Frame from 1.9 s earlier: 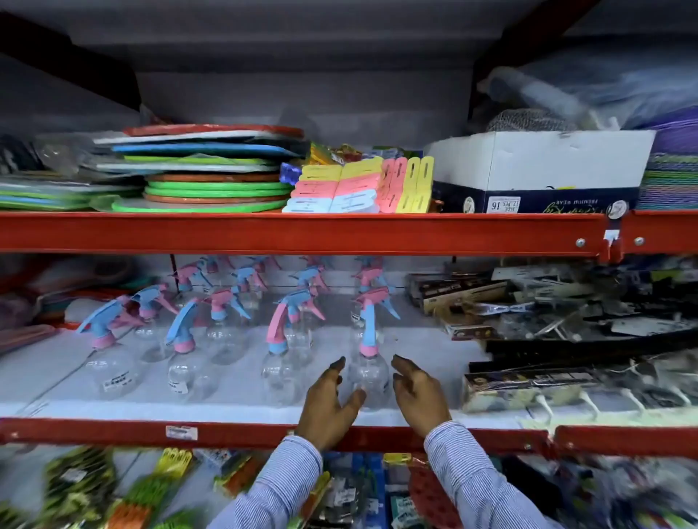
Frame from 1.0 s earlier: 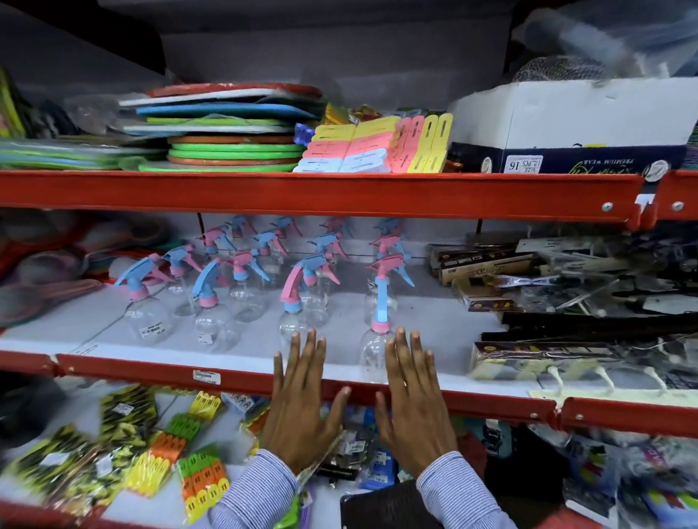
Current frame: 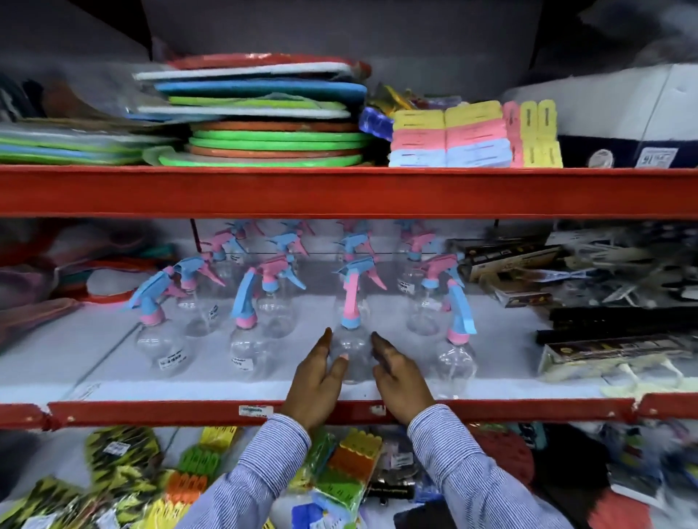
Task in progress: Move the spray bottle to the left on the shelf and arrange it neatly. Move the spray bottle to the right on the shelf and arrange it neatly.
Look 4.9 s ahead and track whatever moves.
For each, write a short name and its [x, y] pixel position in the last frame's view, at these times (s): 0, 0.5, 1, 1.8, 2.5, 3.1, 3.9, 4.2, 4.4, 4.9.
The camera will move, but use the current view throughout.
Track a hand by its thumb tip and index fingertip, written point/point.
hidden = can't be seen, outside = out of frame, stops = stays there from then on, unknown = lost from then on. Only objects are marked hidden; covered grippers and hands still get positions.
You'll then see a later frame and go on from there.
clear spray bottle with blue head: [158, 328] [158, 328] [158, 328] [158, 328] [158, 328] [158, 328] [152, 349] [147, 349] stops
clear spray bottle with blue head: [250, 330] [250, 330] [250, 330] [248, 334] [254, 346] stops
clear spray bottle with pink head: [351, 332] [354, 346] stops
left hand: [343, 355]/[331, 325] [342, 384]/[323, 343] [248, 427]/[222, 371] [230, 374]/[234, 335] [177, 421]/[165, 363] [126, 385]/[114, 339] [119, 381]/[122, 338] [97, 391]/[121, 357] [105, 386]/[119, 349] [93, 393]/[113, 348]
right hand: [378, 368]/[372, 334] [377, 390]/[385, 345] [291, 420]/[298, 363] [266, 372]/[277, 338] [227, 413]/[244, 356] [178, 369]/[198, 334] [164, 391]/[173, 361] [167, 389]/[173, 359] [169, 390]/[170, 363] [171, 395]/[170, 366]

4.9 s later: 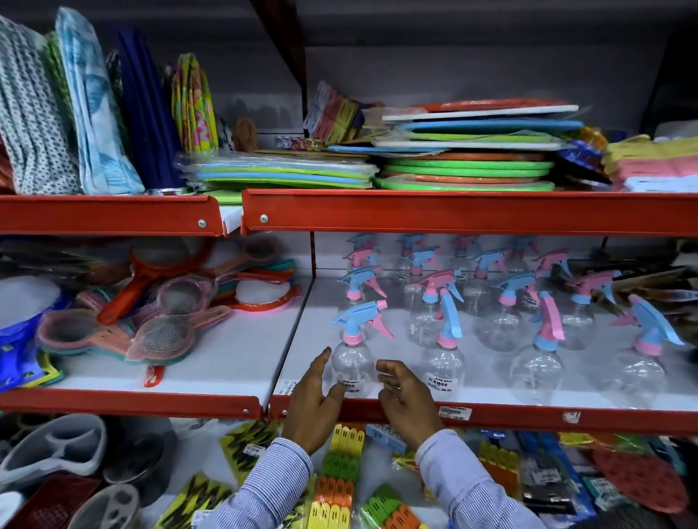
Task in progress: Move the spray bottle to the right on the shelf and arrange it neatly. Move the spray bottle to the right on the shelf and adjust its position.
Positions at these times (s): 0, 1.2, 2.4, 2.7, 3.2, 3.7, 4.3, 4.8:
left hand: [342, 385]/[333, 347] [448, 389]/[427, 354] [476, 402]/[483, 383] [547, 400]/[540, 370] [555, 391]/[519, 350] [555, 388]/[521, 354] [568, 399]/[565, 371] [665, 400]/[634, 367]
right hand: [386, 392]/[376, 366] [477, 389]/[469, 364] [571, 411]/[566, 409] [573, 392]/[560, 358] [576, 395]/[567, 375] [571, 395]/[560, 370] [643, 420]/[636, 401] [667, 395]/[646, 361]

